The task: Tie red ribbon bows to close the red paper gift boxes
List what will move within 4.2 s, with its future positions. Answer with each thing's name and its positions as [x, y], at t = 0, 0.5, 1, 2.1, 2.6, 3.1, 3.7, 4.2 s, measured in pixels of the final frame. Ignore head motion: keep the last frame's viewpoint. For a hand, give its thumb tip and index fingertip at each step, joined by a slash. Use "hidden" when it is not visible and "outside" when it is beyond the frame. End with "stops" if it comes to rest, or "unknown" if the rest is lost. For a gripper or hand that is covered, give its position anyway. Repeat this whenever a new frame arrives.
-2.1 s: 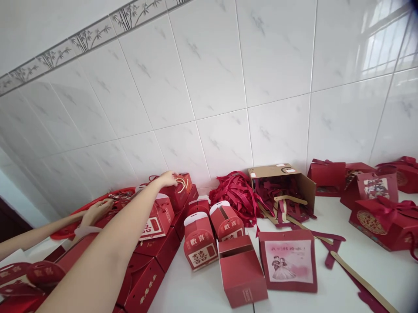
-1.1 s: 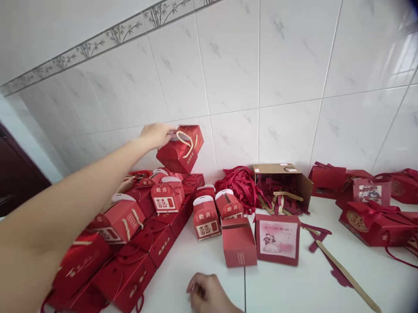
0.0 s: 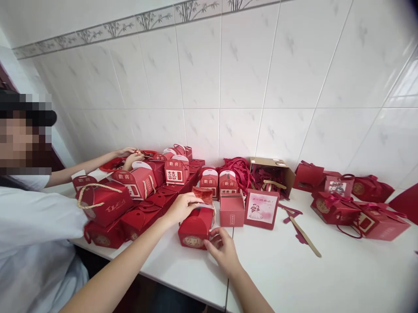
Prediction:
red gift box with gold rope handles: [196, 226] [202, 195] [196, 190] stops
arched red box with white handle: [176, 170] [176, 170] [177, 169] [184, 207] [178, 211] stops
arched red box with white handle: [170, 155] [170, 155] [170, 155] [170, 155] [168, 159] [167, 148] [200, 185] [201, 204]
plain pinkish-red square box: [232, 210] [232, 210] [232, 210] [232, 210] [232, 210] [232, 210] [232, 202] [259, 202]
red gift bag with pink couple picture: [261, 209] [261, 209] [261, 209] [261, 209] [261, 209] [261, 209] [261, 207] [292, 206]
arched red box with white handle: [208, 182] [207, 172] [208, 167] stops
left hand: [201, 203]/[206, 203] [201, 182]/[202, 180] [191, 174]/[196, 161] [189, 214]/[182, 201] [170, 145]/[173, 137] [172, 138]/[169, 137] [205, 165]/[202, 169] [201, 177]/[203, 182]
right hand: [206, 241]/[209, 236] [216, 234]/[216, 236] [215, 235]/[214, 231] [214, 240]/[212, 233] [202, 250]/[196, 241] [201, 243]/[196, 236] [218, 205]/[224, 187] [229, 188]/[227, 173]

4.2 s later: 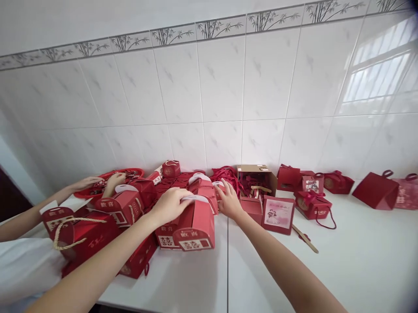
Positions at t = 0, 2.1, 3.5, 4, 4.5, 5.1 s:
arched red box with white handle: [195, 226] [207, 209] stops
red gift box with gold rope handles: [171, 170] [185, 141] [203, 238] stops
arched red box with white handle: [220, 193] [229, 208] stops
bunch of red ribbons: hidden hidden [220, 174] [221, 163] [269, 106] [224, 253]
left hand: [193, 198]/[195, 202] [194, 145]/[182, 131] unknown
right hand: [221, 203]/[218, 188] [191, 266]/[185, 266] [223, 175]/[225, 170] [225, 147]/[228, 146] [289, 66]/[290, 62] [204, 203]/[187, 224]

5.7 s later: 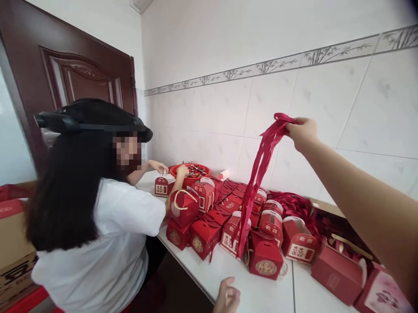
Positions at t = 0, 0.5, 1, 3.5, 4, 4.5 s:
red gift box with gold rope handles: [266, 256] [266, 256] [266, 256] [266, 256] [269, 249] outside
bunch of red ribbons: [263, 165] [253, 194] [246, 212] stops
right hand: [283, 130]/[278, 126] [257, 171]/[255, 167] [253, 182]/[254, 176] outside unknown

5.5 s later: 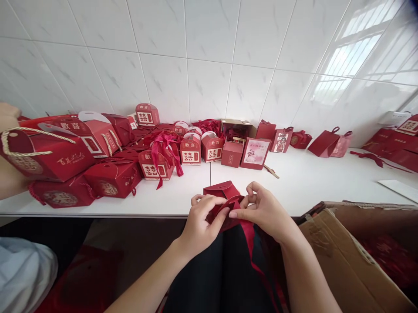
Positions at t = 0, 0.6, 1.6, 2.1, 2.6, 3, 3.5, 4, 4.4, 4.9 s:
red gift box with gold rope handles: [223, 204] [225, 209] [227, 222] [227, 215] [227, 213] [224, 210] [222, 212] [217, 208] [217, 200] [216, 196]
single red satin ribbon: [250, 243] [250, 243] hidden hidden [242, 218] [240, 206] [230, 206] [213, 190] [215, 184] [201, 181]
left hand: [226, 210]/[228, 207] [235, 211]/[240, 203] [222, 200]/[227, 181] [214, 187]/[214, 187] [213, 185]/[213, 183] [209, 193]/[208, 189] [206, 189]/[203, 184] [200, 187]/[202, 178] [199, 184]/[197, 172] [152, 183]/[142, 175]

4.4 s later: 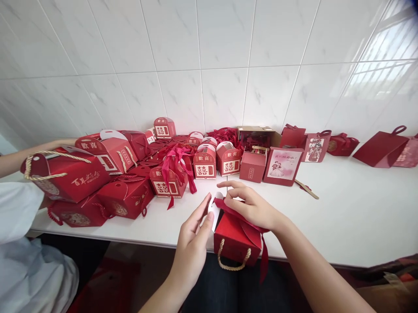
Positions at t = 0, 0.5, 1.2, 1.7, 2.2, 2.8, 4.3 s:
red gift box with gold rope handles: [238, 235] [237, 228] [238, 227] [237, 230] [237, 229] [237, 229] [242, 260]
single red satin ribbon: [235, 213] [217, 206] [238, 208] [238, 217] [238, 213] [238, 210] [247, 210]
left hand: [213, 213]/[211, 194] [161, 206]/[152, 195] [212, 208]/[207, 225] [210, 213]/[194, 226] [197, 212]/[195, 208] [202, 207]/[208, 201] [211, 115]/[212, 127]
right hand: [224, 200]/[229, 214] [282, 204]/[276, 199] [265, 211]/[278, 220] [271, 213]/[283, 218] [296, 221]/[301, 229] [287, 218]/[281, 216] [298, 132]/[288, 146]

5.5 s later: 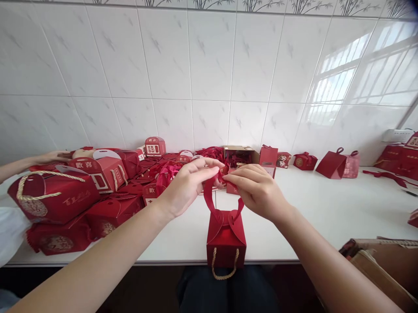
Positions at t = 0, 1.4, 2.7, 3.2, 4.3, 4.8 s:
red gift box with gold rope handles: [226, 238] [227, 235] [227, 243] [226, 240] [305, 167] [325, 168]
single red satin ribbon: [222, 184] [226, 226] [227, 225] [225, 225] [307, 157] [326, 162]
left hand: [220, 171]/[225, 167] [208, 212]/[203, 225] [220, 219]/[223, 226] [214, 216]/[211, 230] [204, 224]/[204, 215] [210, 232]/[212, 230]
right hand: [236, 182]/[218, 183] [248, 221]/[260, 229] [236, 229]/[236, 232] [243, 222]/[248, 227] [289, 186]/[318, 181] [269, 192]/[279, 184]

